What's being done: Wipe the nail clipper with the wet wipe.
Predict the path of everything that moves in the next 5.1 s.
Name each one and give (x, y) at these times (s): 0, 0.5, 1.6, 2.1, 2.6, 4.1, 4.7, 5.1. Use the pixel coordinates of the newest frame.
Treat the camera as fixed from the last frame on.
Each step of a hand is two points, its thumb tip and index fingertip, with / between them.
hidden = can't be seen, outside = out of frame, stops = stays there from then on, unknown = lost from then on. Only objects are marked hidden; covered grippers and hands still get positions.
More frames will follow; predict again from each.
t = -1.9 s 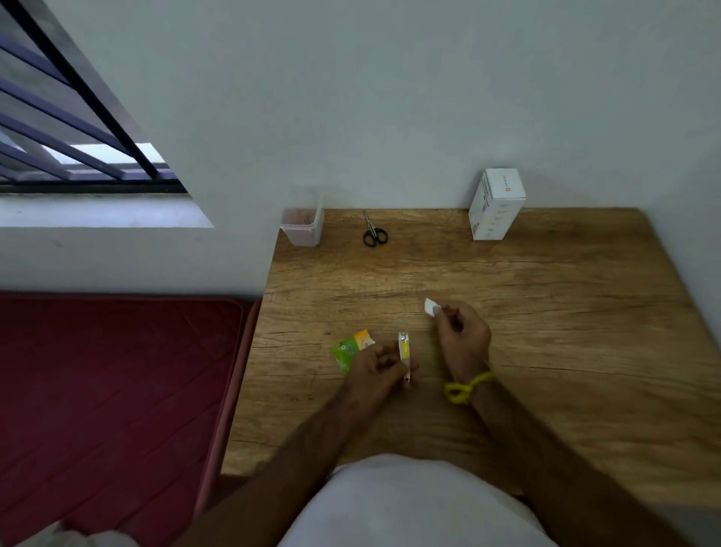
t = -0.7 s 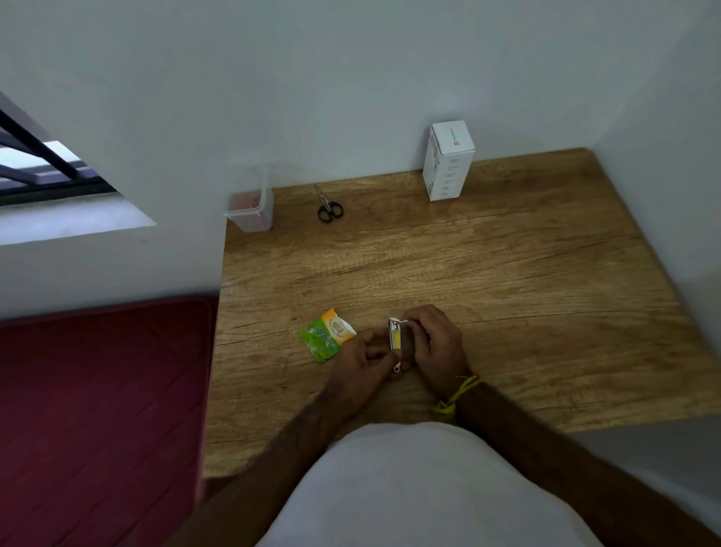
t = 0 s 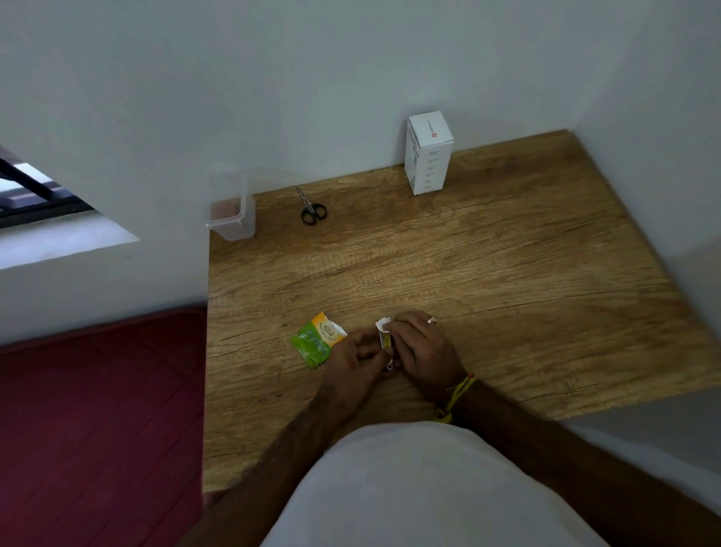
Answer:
small white wet wipe: (383, 324) (382, 329) (385, 340) (387, 345) (387, 353) (387, 355) (385, 334) (415, 310)
left hand: (391, 351)/(388, 331) (391, 355)/(389, 335) (392, 372)/(389, 335) (394, 370)/(389, 333) (394, 370)/(389, 332) (383, 340)/(388, 334) (391, 362)/(386, 339) (392, 362)/(381, 324)
right hand: (395, 329)/(386, 321) (395, 335)/(385, 326) (400, 344)/(387, 333) (400, 349)/(387, 337) (400, 356)/(388, 344) (398, 357)/(389, 345) (399, 337)/(389, 326) (423, 314)/(420, 309)

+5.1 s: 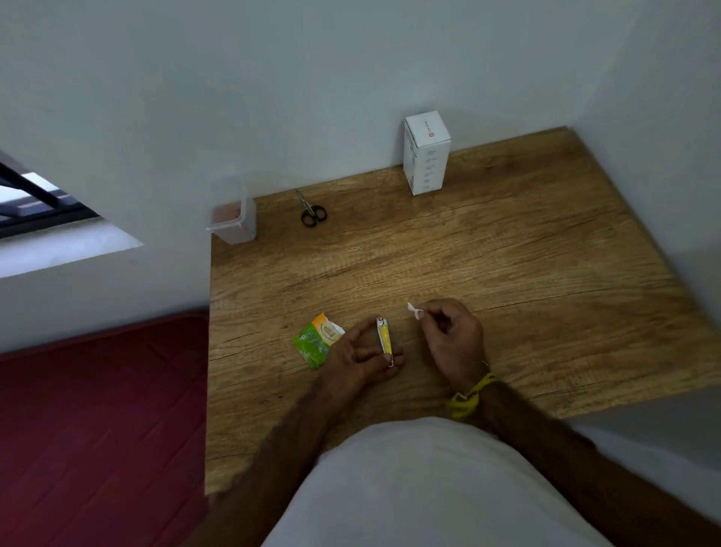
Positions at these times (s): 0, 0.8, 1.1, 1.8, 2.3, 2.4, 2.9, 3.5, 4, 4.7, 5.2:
silver nail clipper with yellow lever: (385, 341) (380, 334) (384, 336) (370, 346) (378, 348) (381, 352) (374, 344) (387, 336) stops
small white wet wipe: (415, 310) hidden hidden (403, 345) (410, 317) (405, 312) (392, 302) (399, 292) (397, 293) (401, 306) (383, 319)
left hand: (392, 362)/(381, 324) (391, 366)/(374, 313) (392, 369)/(380, 318) (371, 362)/(372, 317) (381, 367)/(383, 339) (385, 370)/(387, 344) (381, 381)/(386, 337) (379, 355)/(396, 343) (380, 349)/(393, 337) (391, 354)/(392, 336) (391, 351)/(391, 335)
right hand: (423, 314)/(419, 309) (381, 343)/(380, 342) (386, 348)/(385, 349) (396, 340)/(397, 336) (395, 304)/(399, 310) (387, 299)/(393, 305) (371, 292)/(380, 298) (377, 282)/(388, 291) (376, 283)/(389, 292) (412, 311)/(409, 289) (394, 326)/(388, 321)

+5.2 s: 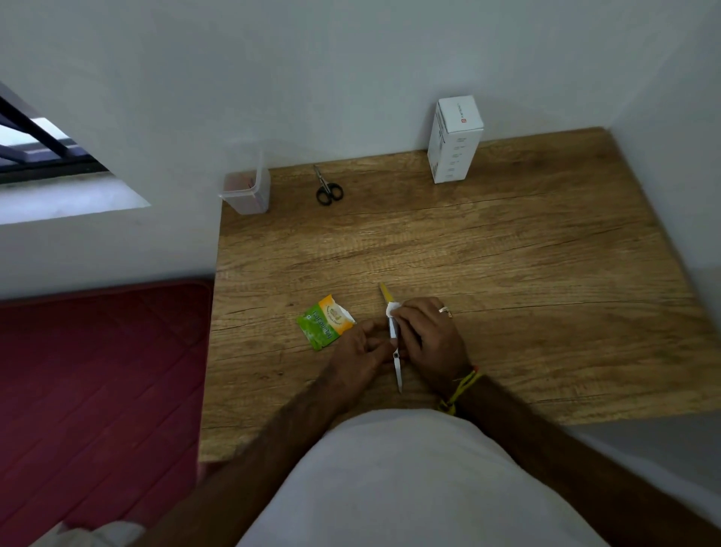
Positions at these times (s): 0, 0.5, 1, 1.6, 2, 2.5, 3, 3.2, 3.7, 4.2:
small white wet wipe: (392, 308) (393, 309) (391, 319) (394, 316) (393, 319) (395, 317) (396, 319) (393, 324) (393, 327) (396, 334)
right hand: (403, 317)/(396, 311) (403, 317)/(398, 314) (401, 325)/(397, 319) (406, 325)/(400, 316) (403, 321)/(394, 315) (401, 320)/(396, 313) (404, 323)/(398, 316) (401, 328)/(396, 320) (401, 328)/(396, 321) (402, 336)/(397, 327)

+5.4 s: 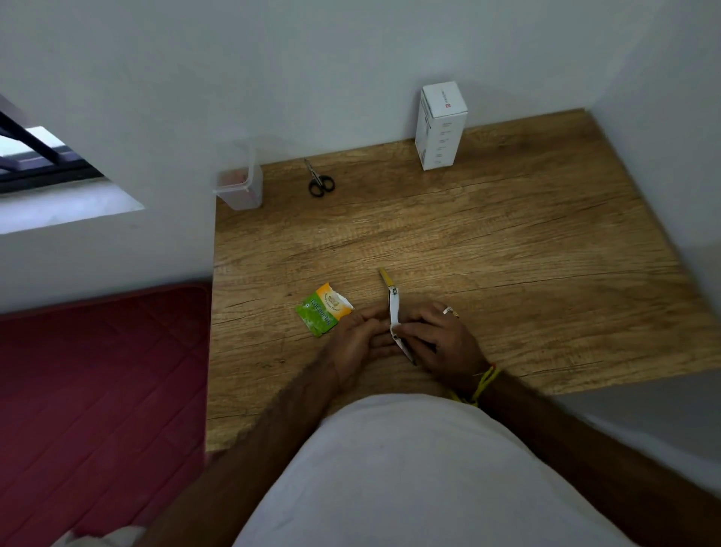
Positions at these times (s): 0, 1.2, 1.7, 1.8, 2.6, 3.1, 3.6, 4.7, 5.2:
silver nail clipper with yellow lever: (394, 314) (393, 301) (394, 303) (394, 303) (393, 302) (393, 304) (393, 302) (398, 293) (400, 310)
small white wet wipe: (394, 329) (401, 332) (406, 337) (403, 337) (406, 349) (403, 337) (407, 356) (394, 280) (397, 284)
left hand: (387, 327)/(404, 308) (392, 307)/(392, 298) (393, 307)/(395, 300) (394, 308)/(396, 300) (392, 307)/(393, 300) (393, 308)/(394, 300) (392, 307)/(394, 300) (401, 313)/(396, 295) (410, 314)/(394, 306)
right hand: (404, 329)/(395, 323) (407, 337)/(404, 328) (412, 338)/(404, 331) (411, 339)/(404, 332) (413, 353)/(408, 347) (410, 343)/(405, 335) (414, 359)/(409, 352) (396, 279)/(396, 281) (398, 285)/(394, 283)

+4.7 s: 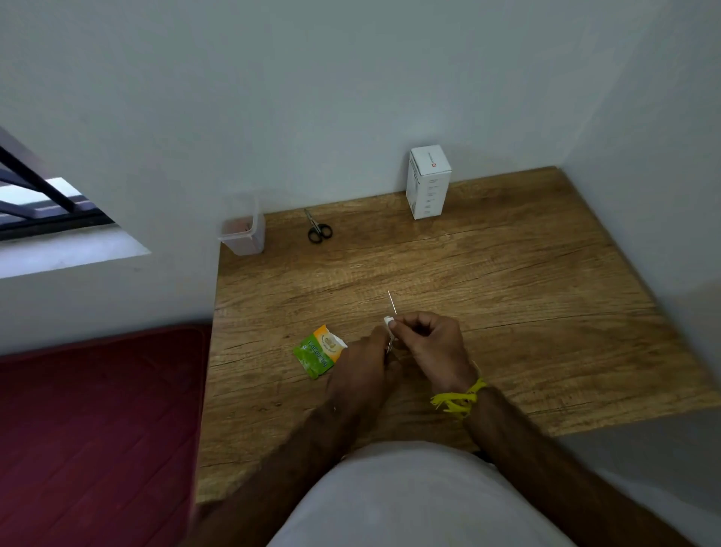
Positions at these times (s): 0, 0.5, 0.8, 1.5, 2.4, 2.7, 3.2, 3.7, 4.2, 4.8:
silver nail clipper with yellow lever: (392, 335) (395, 351) (391, 361) stops
small white wet wipe: (389, 323) (391, 326) (411, 315) (391, 313) (393, 311) (385, 310) (387, 316) (387, 321) (385, 331) (392, 334)
right hand: (390, 321)/(390, 323) (392, 327)/(388, 325) (413, 316)/(411, 313) (397, 320)/(392, 314) (396, 314)/(392, 314) (393, 318)/(388, 312) (395, 321)/(389, 319) (398, 325)/(389, 324) (397, 332)/(387, 328) (407, 333)/(396, 331)

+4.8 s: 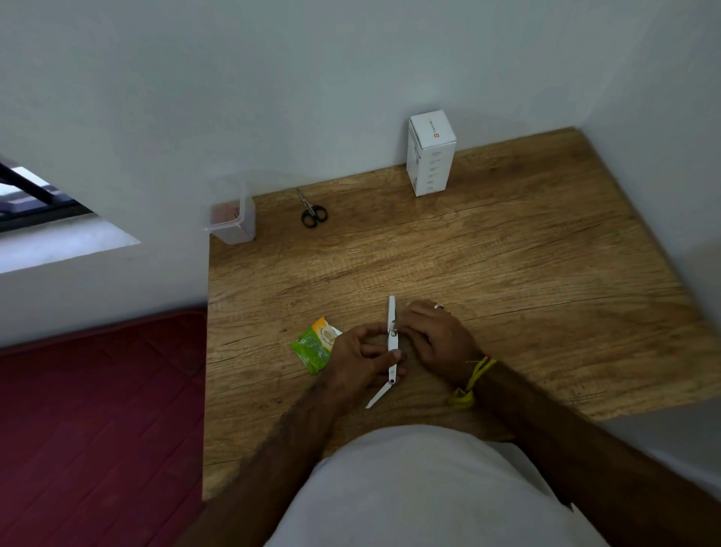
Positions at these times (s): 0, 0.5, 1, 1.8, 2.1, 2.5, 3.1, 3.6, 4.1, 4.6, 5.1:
silver nail clipper with yellow lever: (393, 350) (390, 349) (392, 349) (394, 349) (394, 350) (391, 350) (392, 348) (393, 348) (391, 348) (392, 343) (392, 324)
small white wet wipe: (394, 326) (388, 330) (392, 332) (395, 326) (393, 326) (387, 339) (393, 351) (393, 356) (391, 362) (395, 366) (401, 357)
left hand: (402, 355)/(392, 332) (397, 364)/(394, 329) (397, 364)/(392, 327) (400, 368)/(398, 333) (400, 368)/(400, 335) (398, 366)/(396, 332) (396, 371)/(394, 330) (396, 373)/(393, 330) (375, 356)/(391, 330) (395, 346)/(394, 338) (394, 325)/(392, 321)
right hand: (410, 324)/(398, 322) (397, 336)/(389, 326) (401, 338)/(393, 329) (405, 331)/(396, 323) (403, 330)/(394, 323) (398, 345)/(391, 334) (400, 357)/(393, 346) (401, 358)/(395, 348) (399, 364)/(393, 356) (410, 366)/(402, 357) (409, 362)/(403, 351)

